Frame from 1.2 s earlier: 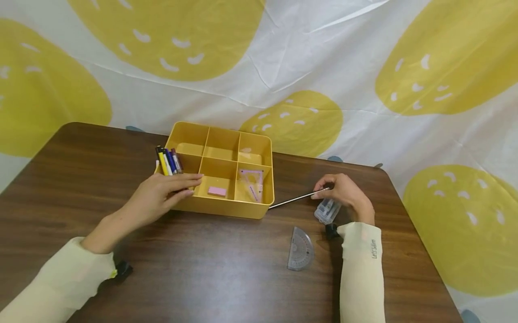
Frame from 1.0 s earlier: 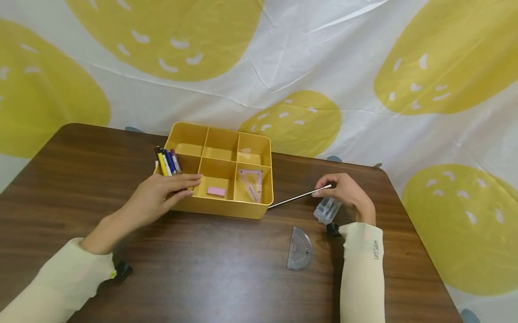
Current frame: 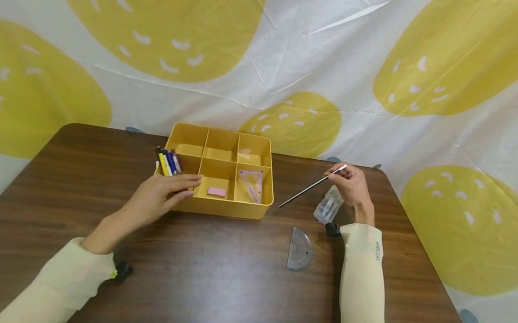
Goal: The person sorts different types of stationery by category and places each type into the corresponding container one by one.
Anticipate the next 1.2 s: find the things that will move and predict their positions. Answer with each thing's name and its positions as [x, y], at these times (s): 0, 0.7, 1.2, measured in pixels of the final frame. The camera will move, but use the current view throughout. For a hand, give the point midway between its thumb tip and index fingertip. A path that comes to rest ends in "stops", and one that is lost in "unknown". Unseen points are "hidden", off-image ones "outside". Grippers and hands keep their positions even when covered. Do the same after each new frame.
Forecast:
right hand: [329, 173] [335, 162] unknown

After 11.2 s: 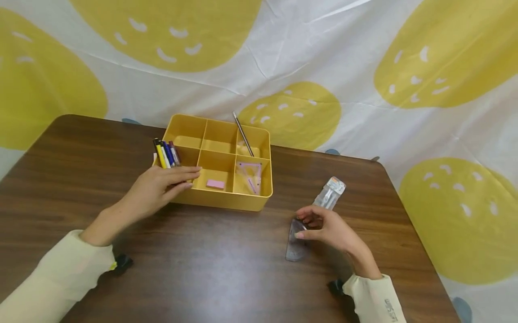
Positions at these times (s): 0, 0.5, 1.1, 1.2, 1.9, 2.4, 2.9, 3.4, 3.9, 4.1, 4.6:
clear plastic protractor: [297, 240] [297, 240] [297, 239] [297, 237] [296, 235] [298, 238] [295, 233] [293, 218] [290, 196] [289, 187] [276, 176]
right hand: [298, 220] [296, 230] [297, 232] [297, 231] [297, 224] [295, 220] [294, 213] [292, 199] [291, 178] [288, 171] [276, 160]

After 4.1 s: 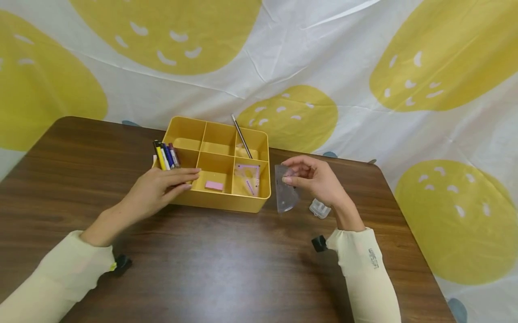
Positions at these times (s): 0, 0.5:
clear plastic protractor: [287, 188] [274, 177]
right hand: [286, 172] [274, 162]

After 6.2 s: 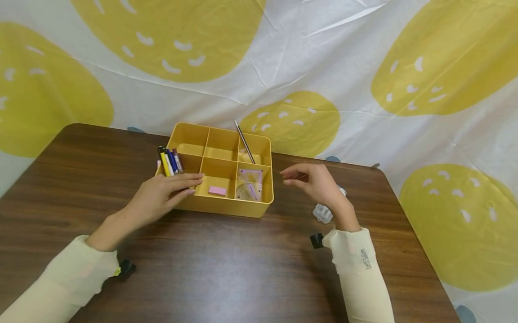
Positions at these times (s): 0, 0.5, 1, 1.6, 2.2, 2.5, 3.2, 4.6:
right hand: [285, 177] [293, 179] [303, 180] [314, 181] [328, 184] [331, 186] [332, 192] [323, 201]

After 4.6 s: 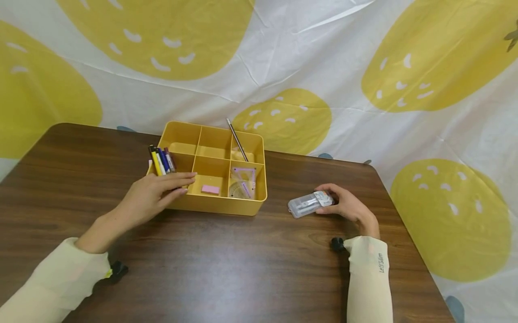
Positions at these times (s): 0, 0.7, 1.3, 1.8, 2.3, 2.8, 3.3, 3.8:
clear plastic compass case: [311, 204] [311, 206] [309, 206] [309, 201] [307, 190] [304, 186] [296, 180] hidden
right hand: [316, 198] [317, 201] [316, 202] [317, 198] [316, 191] [314, 185] [306, 180] unknown

